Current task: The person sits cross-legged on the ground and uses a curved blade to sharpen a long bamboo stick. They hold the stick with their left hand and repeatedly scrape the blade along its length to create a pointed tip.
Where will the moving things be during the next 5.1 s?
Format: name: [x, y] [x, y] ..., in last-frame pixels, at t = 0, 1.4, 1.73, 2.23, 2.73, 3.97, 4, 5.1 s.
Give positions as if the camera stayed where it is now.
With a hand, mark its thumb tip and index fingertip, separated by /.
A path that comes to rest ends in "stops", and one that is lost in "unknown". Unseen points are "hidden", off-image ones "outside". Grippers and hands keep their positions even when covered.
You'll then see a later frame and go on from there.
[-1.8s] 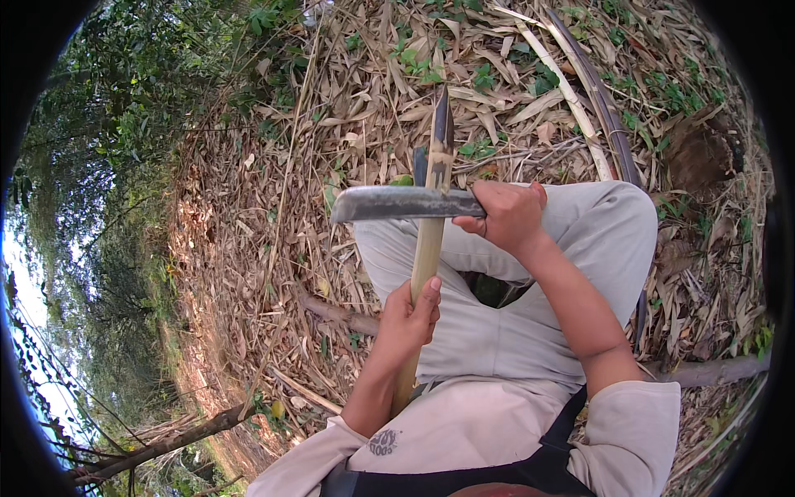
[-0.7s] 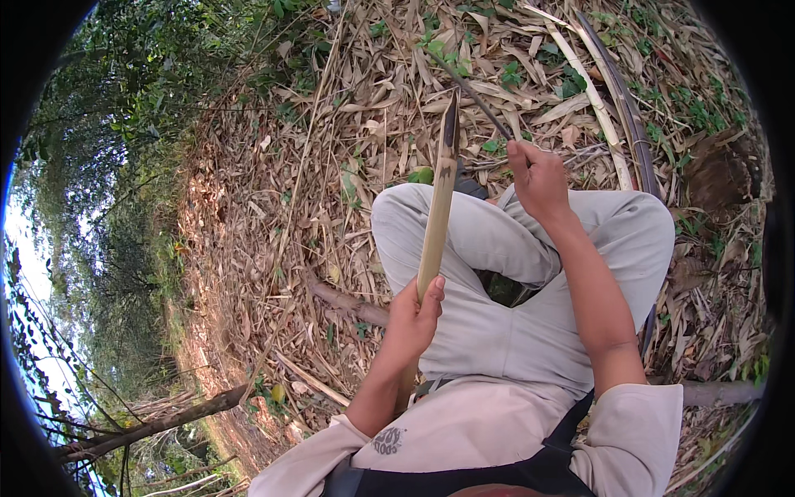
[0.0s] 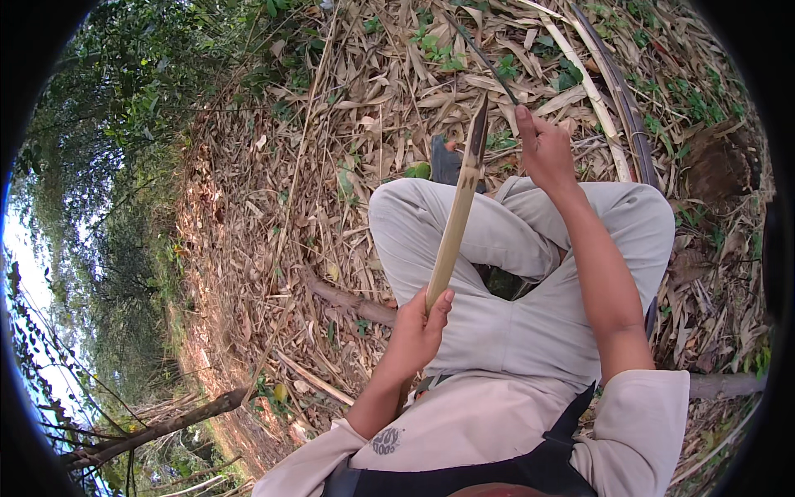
pointed bamboo stick: [443, 267] [444, 246] [451, 267] [448, 301] [438, 259] [442, 257] [444, 258] [466, 255]
curved machete with wooden handle: [497, 77] [438, 209] [437, 198] [543, 61] [428, 213] [429, 215] [431, 215] [541, 129]
left hand: [447, 295]/[442, 312] [451, 274]/[451, 295] [451, 292]/[452, 317] [442, 321]/[440, 341] [442, 286]/[440, 304] [445, 288]/[445, 310] [445, 288]/[445, 311] [464, 265]/[468, 294]
right hand: [508, 117]/[524, 146] [460, 223]/[500, 207] [466, 212]/[504, 202] [540, 101]/[548, 133] [454, 230]/[497, 214] [451, 231]/[492, 212] [454, 225]/[496, 208] [520, 150]/[518, 165]

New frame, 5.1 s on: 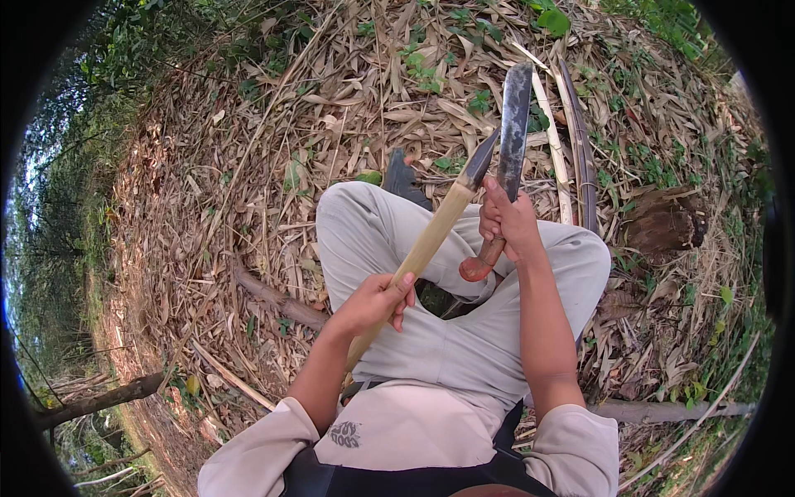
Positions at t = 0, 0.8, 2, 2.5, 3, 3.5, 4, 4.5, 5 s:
pointed bamboo stick: [412, 265] [404, 273] [412, 251] [399, 258] [402, 254] [390, 256] [393, 258] [410, 264] [409, 262]
curved machete with wooden handle: [511, 162] [464, 167] [475, 150] [461, 161] [419, 194] [448, 163] [402, 202] [396, 211] [402, 215]
left hand: [410, 273]/[408, 302] [425, 236]/[436, 256] [419, 246]/[427, 263] [408, 263]/[414, 278] [411, 262]/[407, 270] [399, 267]/[393, 276] [403, 268]/[395, 272] [416, 276]/[408, 275] [415, 273]/[403, 278]
right hand: [487, 176]/[480, 189] [472, 198]/[466, 207] [495, 188]/[500, 201] [463, 205]/[488, 209] [431, 232]/[469, 226] [465, 191]/[490, 204] [425, 229]/[460, 227] [422, 239]/[456, 227] [422, 237]/[460, 221]

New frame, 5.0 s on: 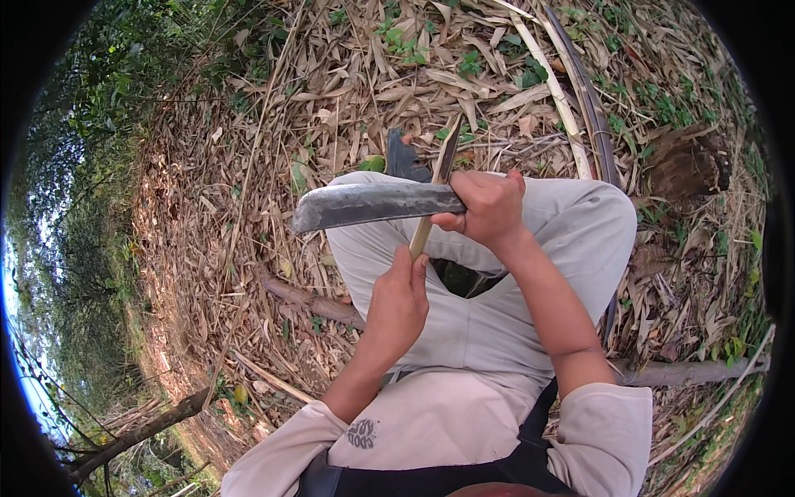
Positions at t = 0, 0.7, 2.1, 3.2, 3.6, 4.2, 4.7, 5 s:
pointed bamboo stick: [416, 248] [407, 247] [398, 273] [387, 264] [402, 251] [395, 294] [396, 249] [408, 257]
curved machete with wooden handle: [400, 201] [403, 179] [505, 59] [469, 94] [381, 201] [476, 60] [382, 206] [389, 211]
left hand: [424, 259]/[413, 265] [415, 256]/[420, 246] [403, 282]/[407, 292] [396, 268]/[405, 283] [407, 257]/[416, 274] [398, 297]/[402, 314] [401, 257]/[408, 279] [417, 261]/[417, 280]
right hand: [424, 221]/[464, 195] [432, 203]/[465, 195] [507, 103]/[506, 126] [474, 133]/[479, 151] [409, 223]/[452, 206] [482, 106]/[491, 131] [412, 228]/[452, 208] [418, 231]/[458, 206]

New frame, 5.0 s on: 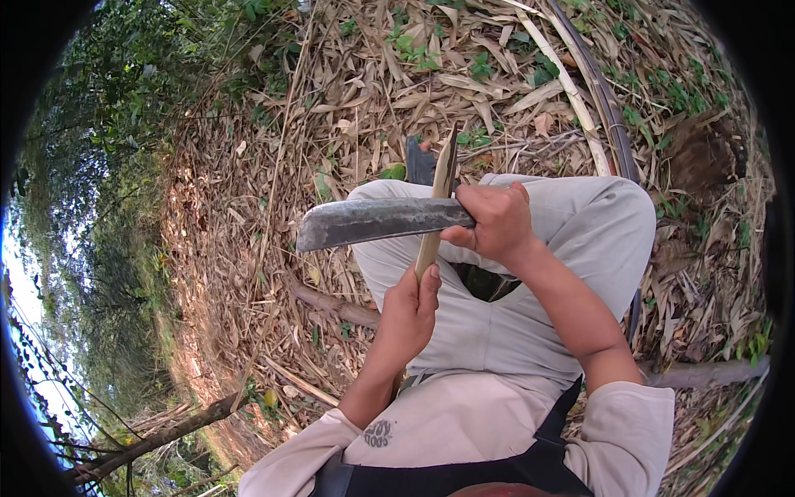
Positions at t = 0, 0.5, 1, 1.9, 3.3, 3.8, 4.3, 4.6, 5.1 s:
pointed bamboo stick: [426, 262] [412, 282] [419, 259] [406, 273] [409, 263] [433, 265] [449, 232] [446, 239] [434, 264]
curved machete with wooden handle: [405, 217] [476, 70] [398, 214] [422, 144] [485, 97] [501, 127] [432, 149] [414, 182] [554, 43]
left hand: [435, 265]/[436, 284] [418, 289]/[423, 306] [427, 267]/[430, 287] [412, 276]/[418, 296] [416, 270]/[427, 284] [436, 254]/[455, 261] [449, 213]/[459, 247] [458, 222]/[456, 239] [433, 254]/[438, 279]
right hand: [433, 237]/[473, 210] [492, 108]/[503, 134] [424, 232]/[469, 212] [444, 182]/[479, 183] [494, 140]/[488, 170] [468, 173]/[466, 180] [472, 188]/[489, 175] [454, 212]/[495, 197] [554, 82]/[546, 125]

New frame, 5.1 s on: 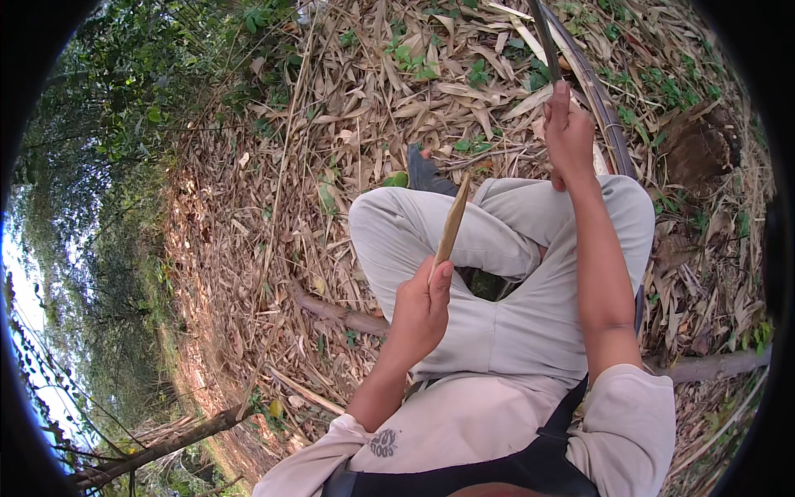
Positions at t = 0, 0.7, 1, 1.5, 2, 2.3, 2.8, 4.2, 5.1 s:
pointed bamboo stick: [439, 267] [446, 255] [439, 248] [433, 246] [395, 265] [402, 258] [439, 252] [432, 256] [422, 261]
curved machete with wooden handle: [549, 50] [414, 199] [429, 193] [445, 198] [472, 147] [480, 128] [412, 220] [410, 224] [404, 240]
left hand: [438, 257]/[443, 282] [460, 246]/[455, 259] [448, 245]/[442, 258] [433, 248]/[436, 277] [398, 270]/[411, 299] [399, 258]/[416, 290] [436, 253]/[447, 283] [432, 254]/[442, 275] [429, 260]/[427, 282]
right hand: [550, 88]/[544, 131] [458, 230]/[496, 206] [465, 215]/[500, 189] [466, 213]/[503, 184] [501, 162]/[524, 164] [501, 160]/[510, 168] [444, 240]/[477, 214] [443, 242]/[478, 218] [438, 243]/[479, 214]

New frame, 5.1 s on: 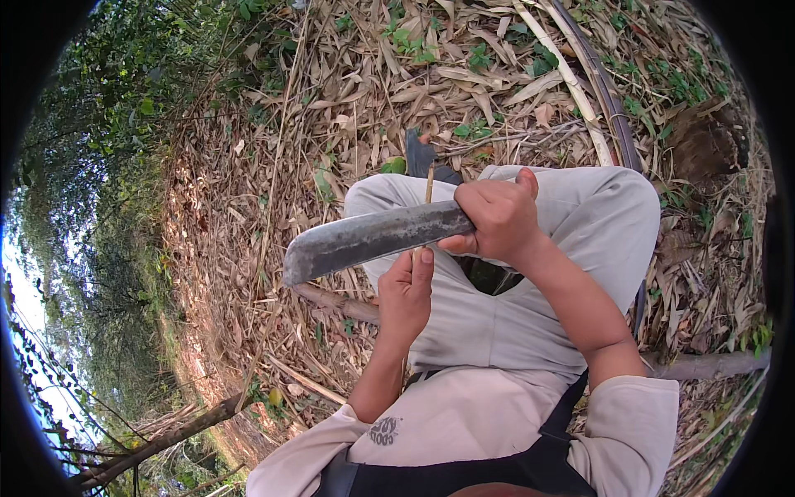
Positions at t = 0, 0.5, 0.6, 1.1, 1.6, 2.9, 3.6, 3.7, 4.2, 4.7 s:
pointed bamboo stick: [419, 251] [418, 246] [426, 244] [422, 264] [428, 260] [425, 259] [413, 296] [397, 270] [425, 255] [411, 285]
curved machete with wooden handle: [400, 231] [439, 139] [397, 219] [399, 230] [395, 228] [399, 224] [492, 56] [503, 47] [391, 228] [490, 54]
left hand: [426, 251]/[424, 272] [416, 247]/[424, 277] [419, 244]/[432, 276] [402, 239]/[437, 264] [419, 251]/[434, 272] [414, 244]/[430, 273] [400, 288]/[416, 307] [391, 274]/[407, 300] [422, 253]/[427, 267] [405, 282]/[410, 297]
right hand: [435, 234]/[478, 203] [475, 181]/[499, 187] [442, 232]/[481, 209] [433, 249]/[472, 212] [431, 253]/[475, 221] [431, 235]/[466, 209] [501, 98]/[517, 128] [504, 87]/[508, 124] [425, 246]/[467, 217] [501, 86]/[515, 117]

